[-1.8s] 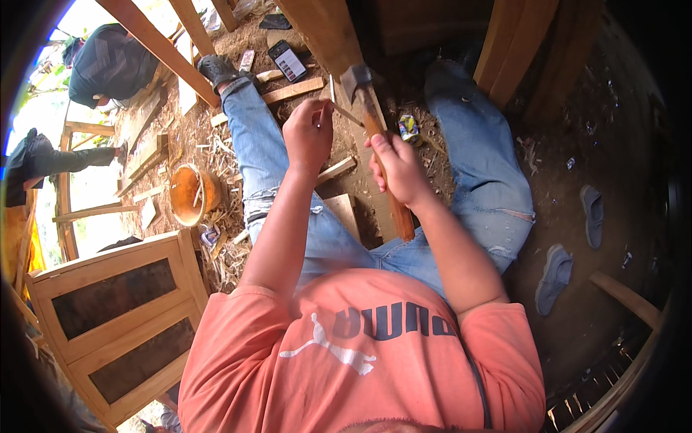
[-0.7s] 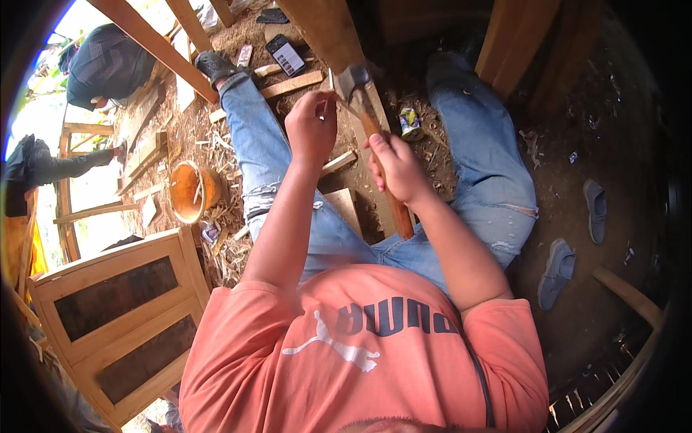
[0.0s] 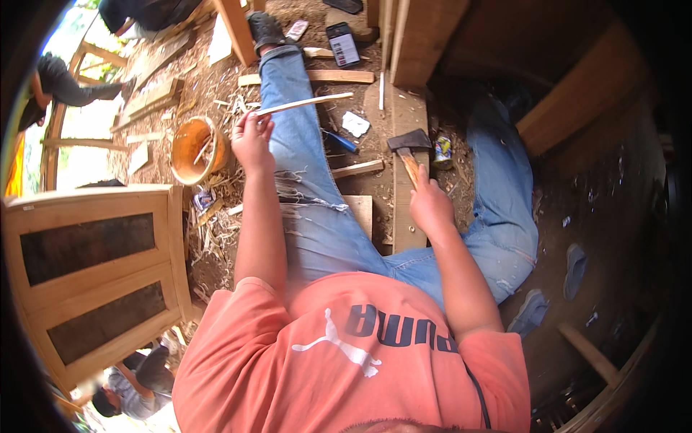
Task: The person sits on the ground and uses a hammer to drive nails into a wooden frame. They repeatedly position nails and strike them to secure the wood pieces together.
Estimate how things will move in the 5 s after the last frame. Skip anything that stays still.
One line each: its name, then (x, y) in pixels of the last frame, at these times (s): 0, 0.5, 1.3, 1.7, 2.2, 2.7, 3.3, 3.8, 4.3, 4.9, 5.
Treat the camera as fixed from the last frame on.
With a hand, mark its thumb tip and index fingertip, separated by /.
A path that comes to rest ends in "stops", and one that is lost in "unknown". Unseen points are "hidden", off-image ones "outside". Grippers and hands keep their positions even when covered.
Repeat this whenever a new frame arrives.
hatchet-style hammer with wooden handle: (415, 173) (417, 175) (421, 178) (421, 178) (421, 178) (421, 178) (426, 186) (424, 186) (433, 237) (429, 251) (429, 251)
thin wooden stick: (299, 104) (336, 136) (405, 183) (411, 211) (418, 192) (406, 178) (393, 182) (375, 187) (391, 230) (412, 189) (414, 190)
curved knife with pale handle: hidden (259, 198) (259, 198) (259, 197) (232, 180) (388, 179) (376, 186) (351, 222) (376, 262) (432, 235) (432, 235)
left hand: (253, 113)/(252, 111) (319, 119)/(314, 116) (289, 201)/(287, 221) (293, 201)/(297, 218) (254, 192)/(253, 195) (405, 212)/(398, 200) (398, 212)/(390, 204) (379, 236)/(370, 222) (390, 264)/(381, 252) (404, 243)/(401, 232) (402, 245)/(398, 235)
right hand: (413, 194)/(425, 168) (375, 163)/(385, 137) (412, 193)/(402, 180) (415, 218)/(408, 209) (417, 207)/(414, 203) (405, 217)/(406, 197) (424, 217)/(443, 184) (425, 216)/(435, 190) (436, 260)/(446, 248) (406, 238)/(412, 216) (404, 236)/(410, 216)

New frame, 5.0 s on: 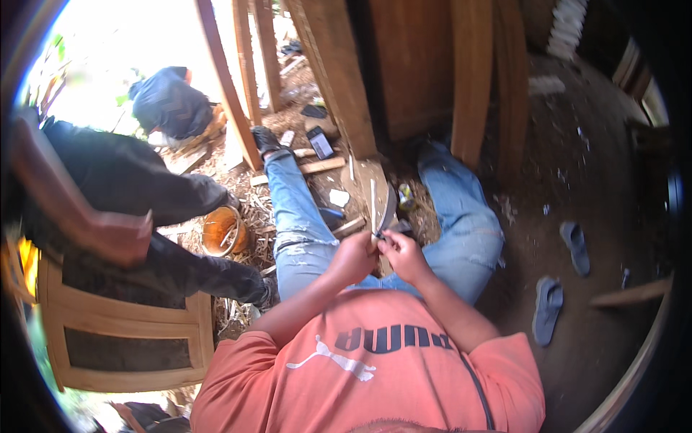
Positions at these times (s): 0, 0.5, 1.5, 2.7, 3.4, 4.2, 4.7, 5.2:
thin wooden stick: (374, 210) (373, 212) (375, 221) (383, 220) (380, 223) (379, 221) stops
curved knife with pale handle: (385, 222) (418, 201) (384, 227) (390, 215) (394, 206) (383, 217) (406, 187) (387, 221)
left hand: (379, 253)/(374, 246) (385, 244)/(381, 234) (368, 234)/(375, 237) (378, 229)/(384, 235) (375, 233)/(379, 238) stops
right hand: (378, 246)/(381, 234) (418, 207)/(410, 204) (393, 224)/(404, 231) (401, 220)/(410, 224) (401, 209)/(414, 218) (389, 213)/(403, 223) (412, 193)/(423, 202) (400, 219)/(407, 222)

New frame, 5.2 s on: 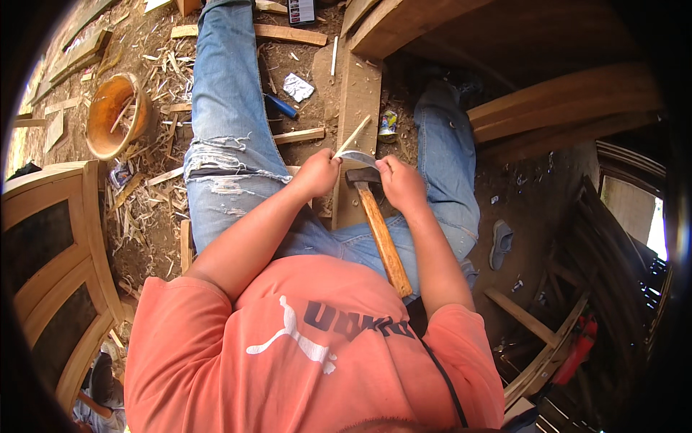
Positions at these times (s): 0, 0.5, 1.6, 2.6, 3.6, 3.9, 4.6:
curved knife with pale handle: (363, 158) (356, 153) (368, 130) (350, 141) (360, 133) (357, 141) (352, 150)
left hand: (340, 159)/(336, 162) (339, 157)/(343, 165) (335, 158)/(339, 166) (333, 158)/(325, 163) (328, 160)/(321, 166) (330, 160)/(321, 164) (335, 158)/(330, 166)
right hand: (379, 162)/(382, 164) (364, 162)/(370, 164) (371, 140)/(377, 155) (360, 147)/(371, 158) (367, 142)/(375, 155) (364, 146)/(369, 159) (359, 155)/(368, 165)

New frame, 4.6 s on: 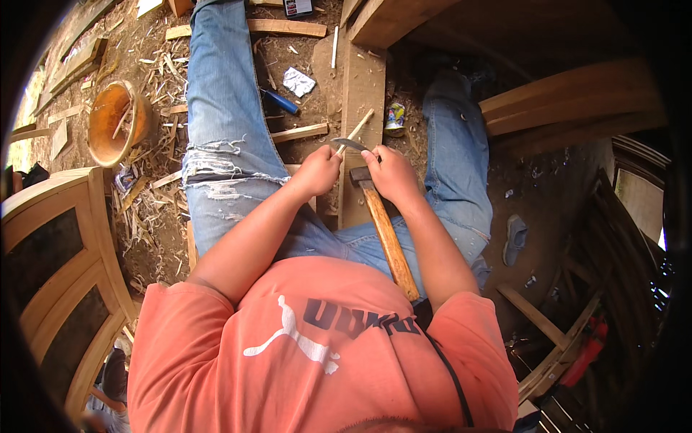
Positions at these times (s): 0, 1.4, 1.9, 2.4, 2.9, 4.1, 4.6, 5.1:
hatchet-style hammer with wooden handle: (384, 225) (384, 225) (384, 225) (384, 225) (384, 225) (388, 218) (413, 122) (387, 117)
thin wooden stick: (353, 134) (355, 124) (368, 139) (351, 128) (366, 148) (356, 93) (372, 71) (371, 67)
curved knife with pale handle: (357, 146) (368, 130) (355, 142) (364, 140) (406, 151) (402, 118) stops
left hand: (340, 155)/(335, 163) (345, 145)/(348, 150) (352, 157)/(356, 165) (335, 160)/(340, 169) (338, 185)/(337, 198) (344, 93)/(336, 84) (366, 55)/(363, 42) (365, 53)/(365, 45)
right hand: (364, 152)/(375, 161) (372, 135)/(391, 143) (360, 147)/(382, 155) (366, 148)/(392, 156) (402, 155)/(430, 160) (375, 232)/(391, 208) (397, 139)/(408, 124) (376, 134)/(388, 121)

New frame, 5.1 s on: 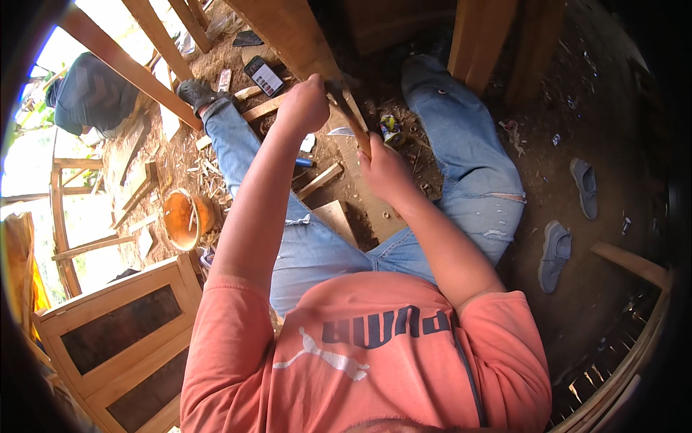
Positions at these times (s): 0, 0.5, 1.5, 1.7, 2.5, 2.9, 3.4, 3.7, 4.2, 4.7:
right hand: (362, 153)/(372, 137) (363, 147)/(372, 134) (361, 142)/(369, 128) (362, 145)/(371, 131) (365, 137)/(376, 122) (358, 147)/(369, 129) (364, 150)/(374, 137) (361, 149)/(371, 138) (365, 141)/(374, 131) (362, 151)/(371, 137)

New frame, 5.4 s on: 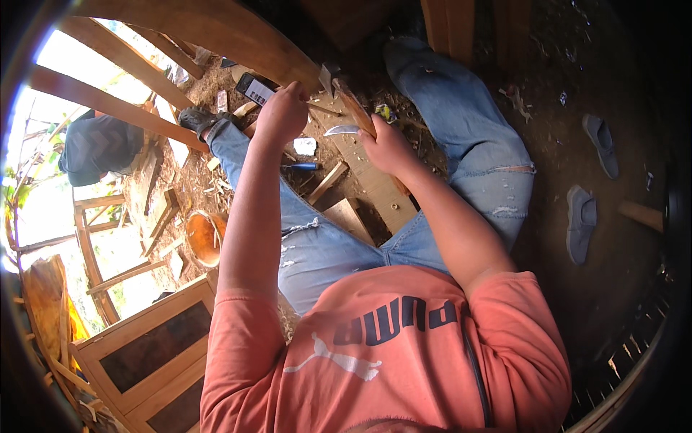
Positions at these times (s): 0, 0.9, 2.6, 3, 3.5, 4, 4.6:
right hand: (359, 131)/(367, 119) (355, 144)/(365, 137) (361, 142)/(372, 136) (358, 142)/(366, 132) (365, 145)/(376, 140) (361, 144)/(370, 138) (360, 140)/(369, 134)

